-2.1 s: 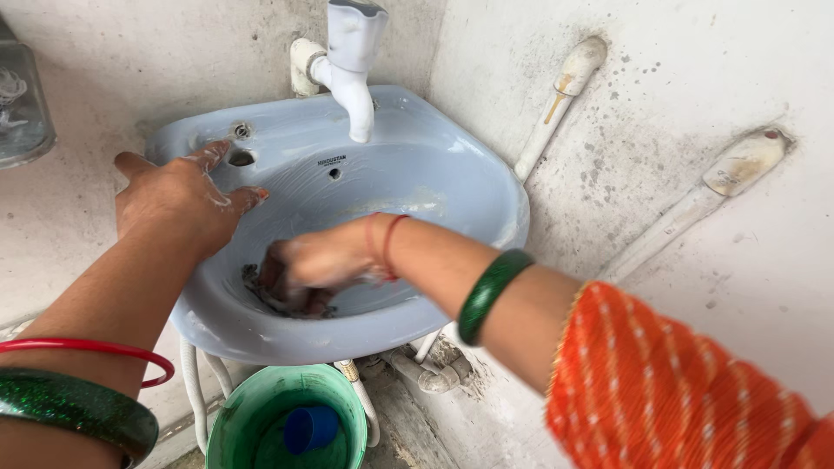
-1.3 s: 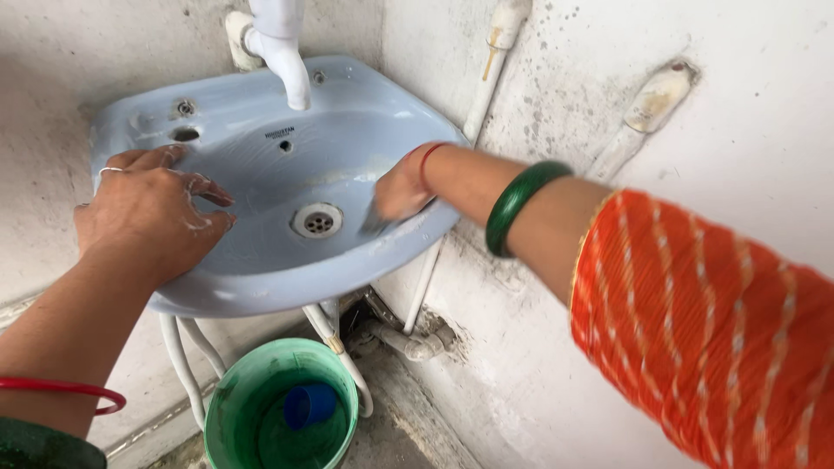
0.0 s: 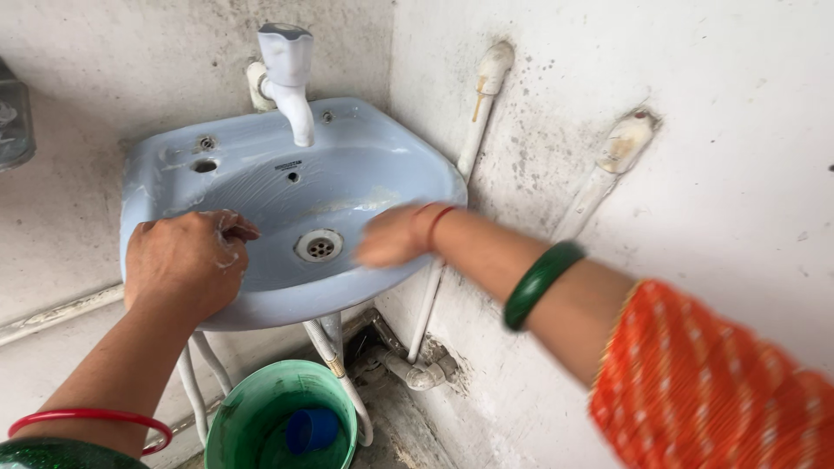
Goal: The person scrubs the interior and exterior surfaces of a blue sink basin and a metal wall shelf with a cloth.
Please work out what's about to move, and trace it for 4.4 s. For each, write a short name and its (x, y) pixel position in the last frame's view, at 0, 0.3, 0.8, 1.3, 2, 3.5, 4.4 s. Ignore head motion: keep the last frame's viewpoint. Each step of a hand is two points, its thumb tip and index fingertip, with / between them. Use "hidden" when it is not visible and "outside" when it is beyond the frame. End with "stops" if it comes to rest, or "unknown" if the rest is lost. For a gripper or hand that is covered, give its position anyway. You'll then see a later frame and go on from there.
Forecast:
dark scrubbing cloth: hidden (287, 271) (336, 250) (373, 234) (371, 237) (352, 225) (392, 226)
left hand: (225, 252)/(252, 246) (273, 199)/(268, 229) (323, 206)/(301, 207) (384, 220)/(391, 228) (387, 226)/(387, 230) (345, 231)/(343, 221) (395, 219)/(391, 217)
right hand: (356, 262)/(384, 266) (293, 259)/(269, 242) (406, 202)/(411, 158) (412, 195)/(407, 153) (416, 188)/(389, 160) (416, 172)/(380, 154) (407, 161)/(383, 146)

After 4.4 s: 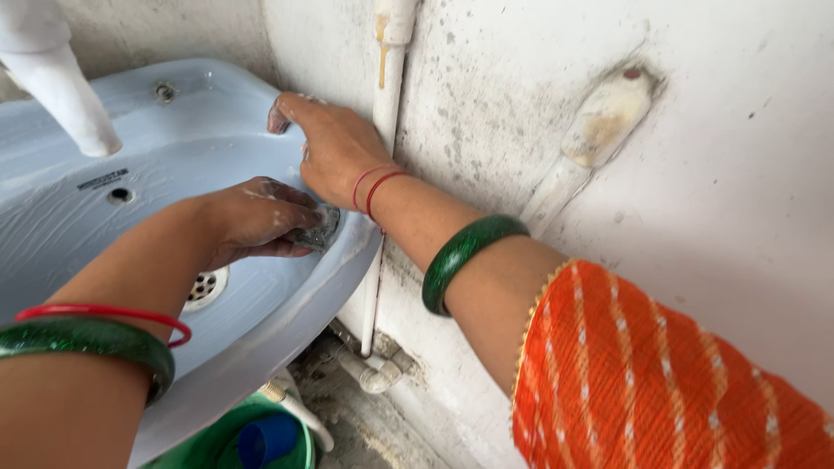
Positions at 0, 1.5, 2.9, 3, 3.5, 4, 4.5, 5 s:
dark scrubbing cloth: (317, 228) (191, 177) hidden hidden hidden (154, 332) hidden hidden
left hand: (316, 220)/(316, 215) (194, 191)/(187, 194) (107, 237)/(118, 218) (126, 227)/(132, 212) (49, 261)/(60, 243) (169, 312)/(179, 294) (73, 373)/(114, 344) (5, 335)/(61, 280)
right hand: (316, 145)/(279, 128) (313, 149)/(280, 132) (313, 149)/(283, 134) (313, 152)/(285, 137) (312, 147)/(282, 135) (321, 159)/(288, 148) (133, 347)/(164, 338) (289, 277)/(299, 269)

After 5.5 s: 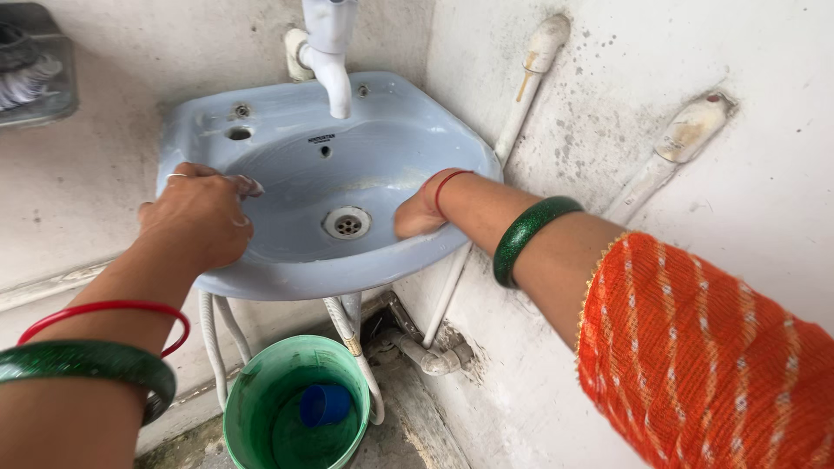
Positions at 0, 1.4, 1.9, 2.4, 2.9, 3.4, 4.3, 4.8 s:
dark scrubbing cloth: hidden (290, 256) (275, 225) (262, 199) (247, 167) (242, 164) (301, 168) (300, 164)
left hand: (233, 224)/(255, 190) (243, 221)/(196, 137) (239, 217)/(215, 145) (241, 220)/(216, 148) (236, 218)/(216, 145) (236, 221)/(217, 148) (250, 219)/(224, 142) (248, 213)/(229, 142)
right hand: (371, 245)/(377, 238) (296, 253)/(306, 260) (296, 233)/(304, 243) (316, 192)/(346, 161) (283, 205)/(261, 152) (283, 207)/(246, 135) (327, 212)/(289, 127) (327, 199)/(291, 117)

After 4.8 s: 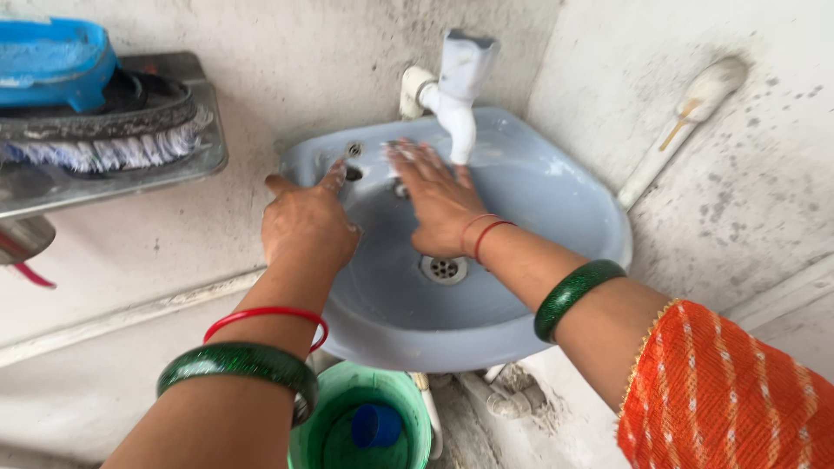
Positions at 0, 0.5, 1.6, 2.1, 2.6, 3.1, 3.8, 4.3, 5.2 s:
dark scrubbing cloth: (401, 189) (391, 192) (307, 188) (337, 176) (323, 218) (316, 243) hidden hidden hidden
left hand: (354, 238)/(339, 166) (354, 239)/(318, 159) (353, 239)/(273, 207) (324, 189)/(285, 189) (312, 211)/(303, 189) (317, 240)/(335, 215) (383, 275)/(369, 227) (415, 230)/(406, 257) (407, 209)/(390, 217)
right hand: (426, 225)/(396, 142) (422, 227)/(377, 148) (317, 179)/(292, 161) (362, 192)/(355, 168) (320, 189)/(332, 199) (326, 246)/(352, 236) (474, 290)/(466, 297) (448, 311)/(450, 295) (513, 253)/(501, 268)

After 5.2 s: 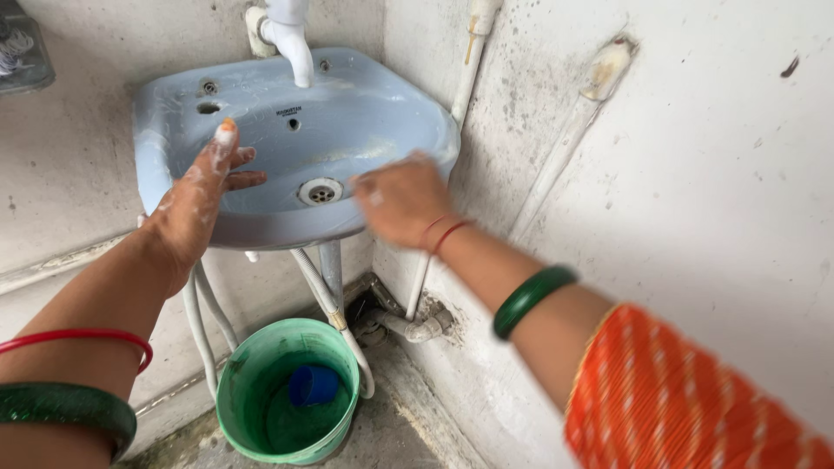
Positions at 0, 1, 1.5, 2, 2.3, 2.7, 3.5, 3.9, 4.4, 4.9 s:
left hand: (230, 133)/(245, 161) (246, 189)/(243, 205) (241, 195)/(250, 195) (246, 202)/(256, 213) (233, 196)/(253, 193) (234, 193)/(252, 193) (253, 185)/(247, 177) (377, 163)/(359, 165) (356, 193)/(319, 202) (366, 179)/(359, 196)
right hand: (359, 179)/(362, 200) (282, 215)/(289, 228) (303, 200)/(336, 226) (297, 209)/(305, 215) (289, 199)/(309, 214) (334, 197)/(341, 213) (367, 256)/(375, 168) (396, 192)/(392, 149) (379, 175)/(379, 172) (394, 151)/(401, 117)

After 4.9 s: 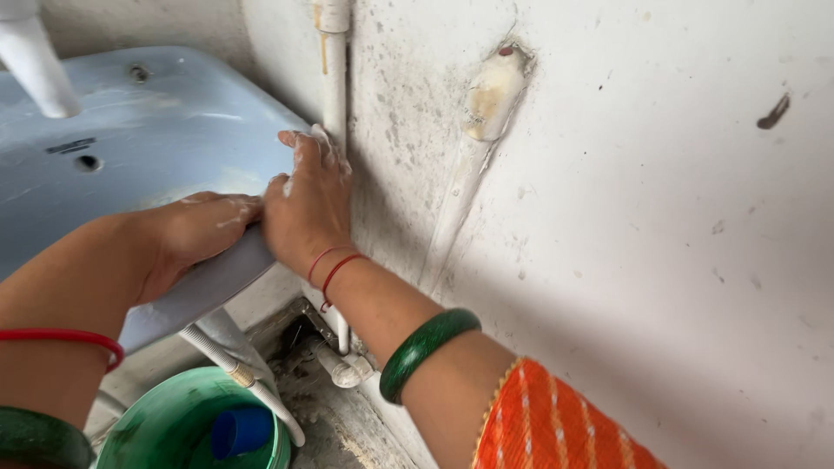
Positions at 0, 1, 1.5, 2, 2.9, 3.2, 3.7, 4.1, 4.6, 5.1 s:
dark scrubbing cloth: hidden (249, 224) (252, 243) (238, 225) (242, 231) (251, 240) (252, 251) (254, 249) (262, 246) (113, 290)
left hand: (256, 210)/(260, 226) (263, 233)/(273, 217) (269, 216)/(271, 225) (237, 202)/(231, 195) (263, 203)/(254, 194) (268, 223)/(272, 222) (260, 228)/(272, 234) (264, 229)/(273, 229) (267, 222)/(277, 224) (104, 276)/(105, 262)
right hand: (280, 178)/(290, 132) (255, 194)/(241, 206) (280, 180)/(262, 180) (284, 176)/(258, 187) (290, 168)/(264, 177) (291, 171)/(262, 176) (299, 172)/(265, 178) (297, 169)/(272, 176) (301, 163)/(277, 171) (303, 162)/(278, 169)

